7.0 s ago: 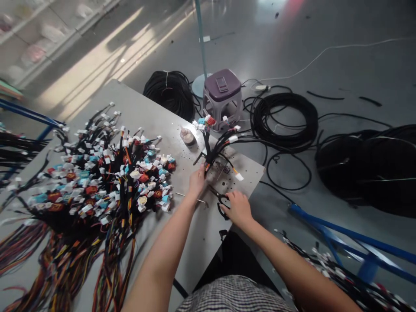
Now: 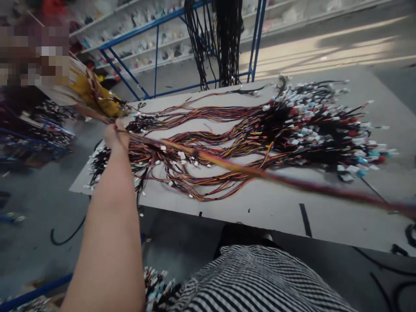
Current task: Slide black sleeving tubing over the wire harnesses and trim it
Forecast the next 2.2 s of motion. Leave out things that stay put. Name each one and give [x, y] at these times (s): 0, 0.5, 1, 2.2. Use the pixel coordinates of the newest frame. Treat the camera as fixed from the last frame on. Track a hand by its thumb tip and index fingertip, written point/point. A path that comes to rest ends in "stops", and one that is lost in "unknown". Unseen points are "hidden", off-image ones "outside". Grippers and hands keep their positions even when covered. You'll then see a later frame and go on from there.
multicolored wire harness: [247, 171] [258, 181] [271, 194] [324, 170]

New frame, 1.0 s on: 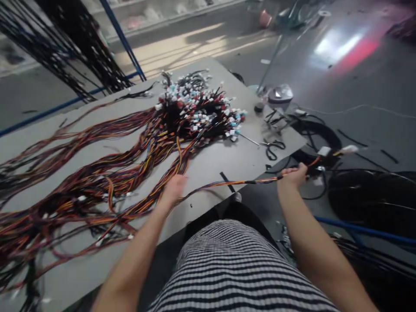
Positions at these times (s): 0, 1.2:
multicolored wire harness: [192, 192] [215, 149]
left hand: [192, 173]/[193, 179] [267, 121]/[270, 122]

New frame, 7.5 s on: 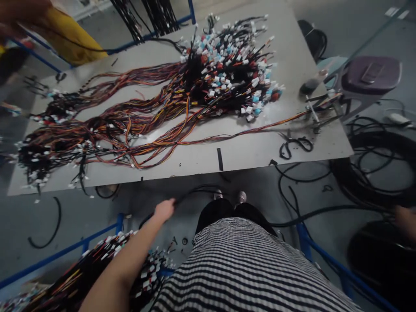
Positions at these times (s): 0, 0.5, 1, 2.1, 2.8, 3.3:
black sleeving tube: [218, 192] [266, 185] [232, 185] [318, 129] [346, 102] [341, 97]
left hand: [173, 208]/[175, 206] [166, 192]/[167, 191] [213, 186]/[214, 186] [310, 125]/[309, 126] [312, 102]/[299, 111] [314, 101]/[310, 110]

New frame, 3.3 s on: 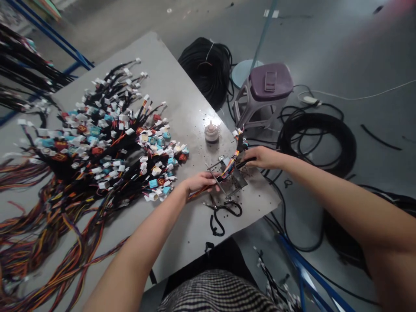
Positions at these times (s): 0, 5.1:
multicolored wire harness: [114, 249] [125, 259]
black sleeving tube: [246, 162] [154, 237]
left hand: [219, 184]/[225, 179] [106, 251]/[112, 246]
right hand: [243, 166]/[238, 165] [226, 196]/[228, 201]

